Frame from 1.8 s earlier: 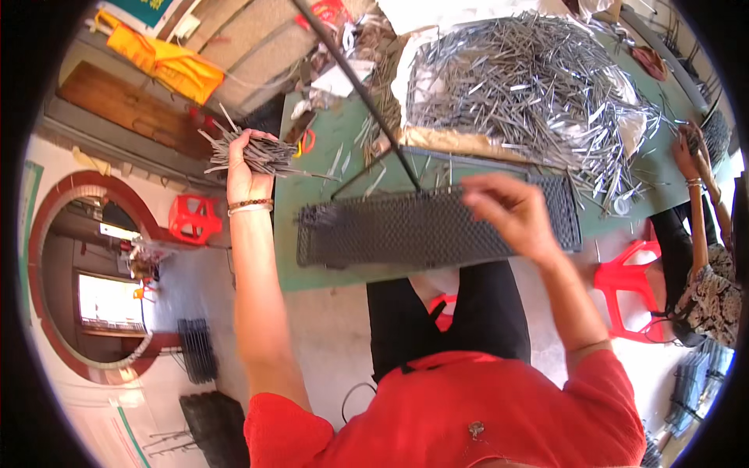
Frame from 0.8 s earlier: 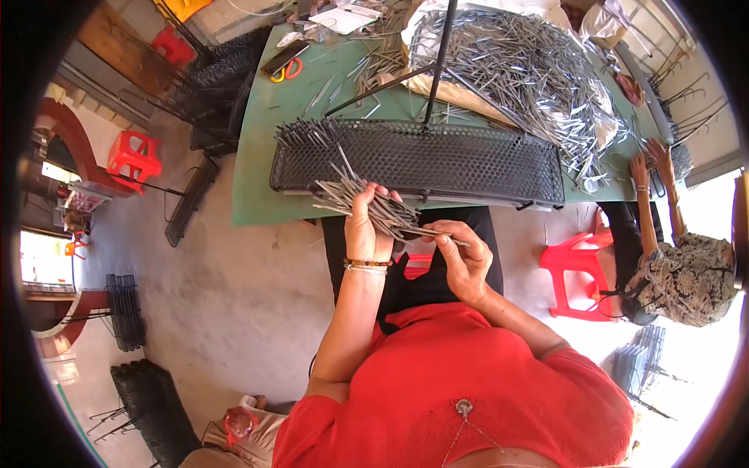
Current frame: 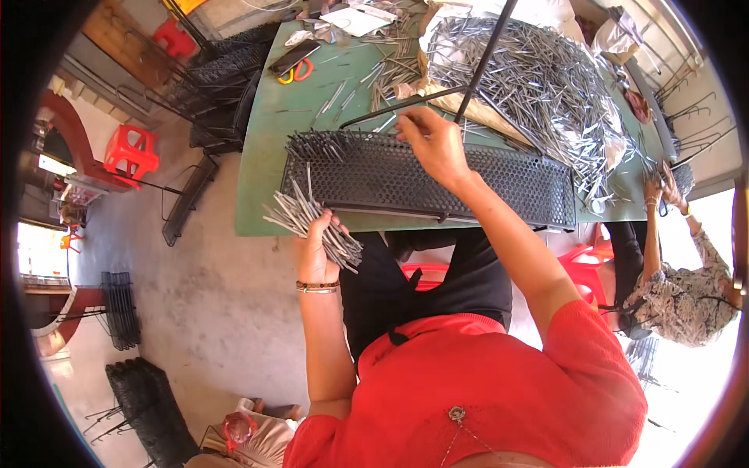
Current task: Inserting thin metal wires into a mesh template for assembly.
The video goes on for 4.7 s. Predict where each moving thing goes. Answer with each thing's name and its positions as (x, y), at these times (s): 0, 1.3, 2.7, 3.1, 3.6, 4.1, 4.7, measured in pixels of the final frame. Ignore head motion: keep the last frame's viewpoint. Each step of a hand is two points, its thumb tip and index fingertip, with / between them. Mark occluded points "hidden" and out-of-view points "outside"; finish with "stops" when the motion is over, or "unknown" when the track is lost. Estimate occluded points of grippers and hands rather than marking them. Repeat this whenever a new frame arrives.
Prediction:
bundle of thin metal wires: (318, 230) (281, 252) (380, 247) (381, 249) (383, 242) stops
few thin metal wires: (387, 125) (352, 144) hidden hidden hidden hidden hidden
left hand: (325, 214)/(321, 208) (287, 238)/(283, 231) (398, 250)/(394, 233) (399, 259)/(398, 238) (400, 248)/(399, 232) (405, 246)/(405, 225) (404, 251)/(404, 232)
right hand: (403, 123)/(402, 117) (364, 143)/(368, 138) (356, 147)/(358, 134) (362, 149)/(356, 124) (397, 210)/(386, 195) (407, 135)/(409, 133) (374, 142)/(379, 133)

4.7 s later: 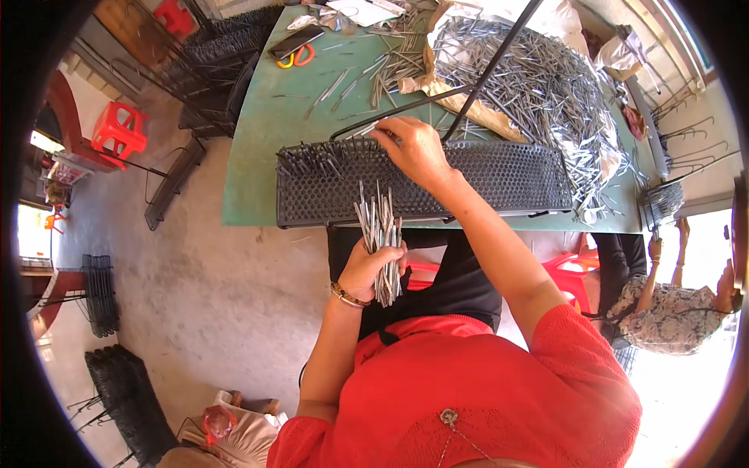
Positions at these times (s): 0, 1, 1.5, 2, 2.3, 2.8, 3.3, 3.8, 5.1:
left hand: (400, 250)/(400, 231) (399, 256)/(401, 229) (410, 264)/(416, 231) (401, 256)/(405, 230) (402, 255)/(404, 232) (396, 256)/(396, 224) (400, 258)/(403, 225) (395, 245)/(402, 228) (396, 249)/(398, 227)
right hand: (376, 135)/(382, 127) (375, 141)/(377, 131) (378, 179)/(373, 187) (368, 130)/(368, 114) (360, 135)/(361, 123) (378, 166)/(382, 166) (381, 181)/(378, 189) (369, 126)/(368, 113) (361, 151)/(355, 135)

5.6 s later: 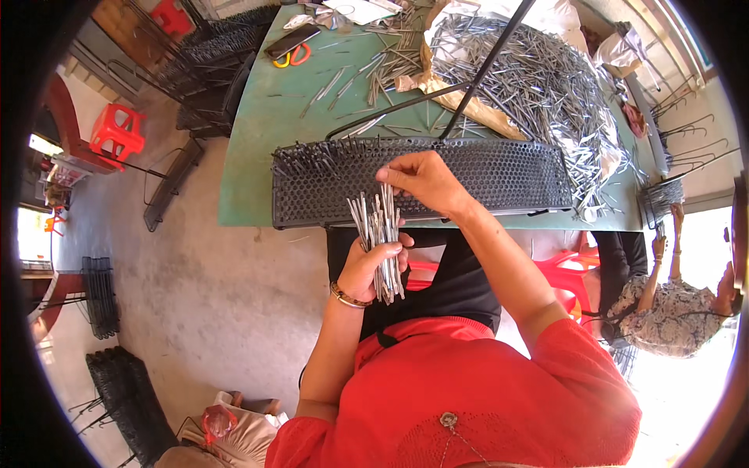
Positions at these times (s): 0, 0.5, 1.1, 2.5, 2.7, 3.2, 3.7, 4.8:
bundle of thin metal wires: (382, 243) (377, 244) (378, 245) (374, 250) (375, 250) (376, 252) (358, 254) (363, 253)
few thin metal wires: (385, 205) (380, 143) (376, 146) (353, 141) (353, 144) hidden hidden hidden
left hand: (397, 246)/(400, 221) (393, 248)/(396, 228) (393, 249)/(399, 229) (387, 251)/(397, 236) (388, 248)/(396, 238) (391, 248)/(395, 238) (378, 250)/(379, 236) (381, 248)/(381, 238)
right hand: (379, 175)/(381, 182) (380, 116)/(381, 111) (376, 130)/(375, 123) (350, 132)/(352, 118) (351, 136)/(354, 120) (349, 146)/(344, 128) (347, 190)/(348, 174) (363, 173)/(363, 179)

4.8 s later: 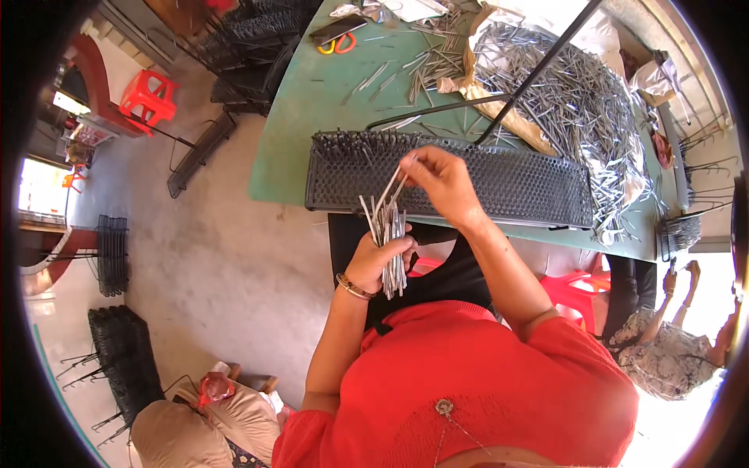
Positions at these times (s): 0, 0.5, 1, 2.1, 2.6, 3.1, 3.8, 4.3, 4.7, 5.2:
bundle of thin metal wires: (390, 243) (395, 241) (397, 241) (394, 239) (393, 241) (372, 246) (270, 169) (259, 187) (328, 239) (347, 242)
few thin metal wires: (392, 191) (393, 139) (395, 142) hidden hidden hidden hidden hidden hidden hidden
few thin metal wires: hidden hidden hidden hidden (380, 218) (326, 151) (314, 152) hidden hidden hidden
few thin metal wires: hidden hidden hidden hidden hidden hidden hidden hidden (337, 218) (361, 223)
left hand: (408, 240)/(409, 231) (408, 236)/(413, 226) (411, 238)/(416, 225) (409, 237)/(413, 227) (408, 243)/(412, 225) (382, 240)/(389, 226) (279, 157)/(268, 157) (263, 174)/(267, 170) (336, 229)/(346, 217) (362, 235)/(364, 222)
right hand: (401, 167)/(400, 172) (398, 123)/(402, 118) (403, 132)/(408, 124) (388, 145)/(387, 134) (374, 193)/(377, 196) (322, 132)/(326, 128) (320, 149)/(317, 138) (317, 158)/(313, 147) (326, 208)/(330, 209) (351, 211)/(352, 204)

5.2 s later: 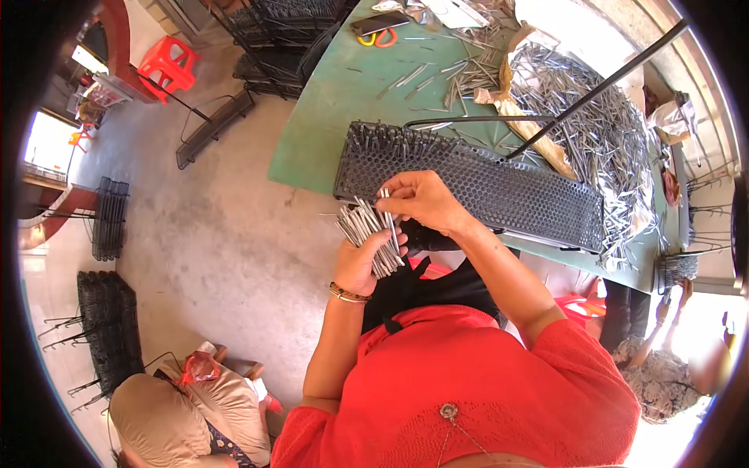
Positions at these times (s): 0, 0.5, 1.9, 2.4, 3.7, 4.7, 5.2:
few thin metal wires: (389, 219) (372, 143) hidden hidden hidden hidden hidden
few thin metal wires: hidden hidden (396, 221) (391, 145) hidden hidden hidden
few thin metal wires: hidden hidden hidden hidden (375, 208) (344, 147) hidden
right hand: (382, 206)/(382, 198) (370, 129)/(375, 118) (384, 200)/(385, 200) (390, 131)/(394, 123) (376, 198)/(380, 193) (350, 130)/(353, 118) (353, 140)/(351, 126)

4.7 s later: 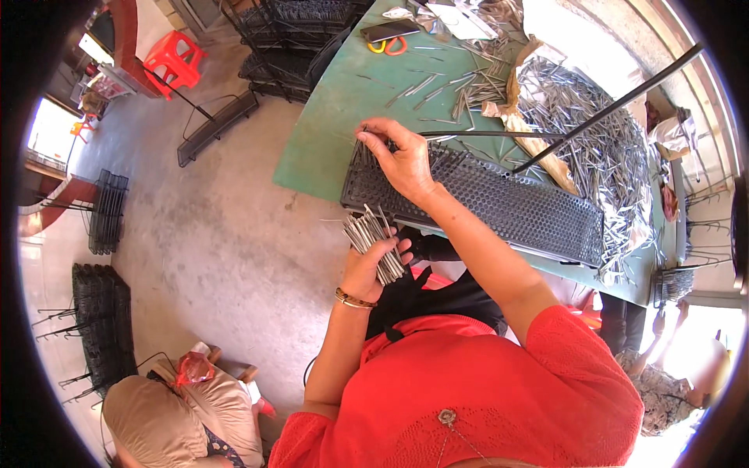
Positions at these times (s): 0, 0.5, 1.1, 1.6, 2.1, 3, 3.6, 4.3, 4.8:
few thin metal wires: hidden hidden hidden (406, 234) (376, 161) hidden hidden hidden hidden
few thin metal wires: hidden hidden hidden hidden hidden hidden (404, 229) (399, 193) (392, 159)
left hand: (391, 240)/(391, 232) (395, 243)/(397, 235) (391, 237)/(391, 226) (404, 247)/(404, 225) (399, 238)/(403, 226) (397, 239)/(399, 232) (402, 231)/(403, 217) (389, 228)/(390, 223) (397, 237)/(397, 231)
right hand: (362, 138)/(366, 127) (365, 149)/(363, 135) (373, 197)/(376, 190) (389, 207)/(387, 208) (382, 144)/(387, 135) (373, 161)/(371, 148) (394, 203)/(393, 204) (404, 166)/(402, 162) (396, 148)/(400, 139)

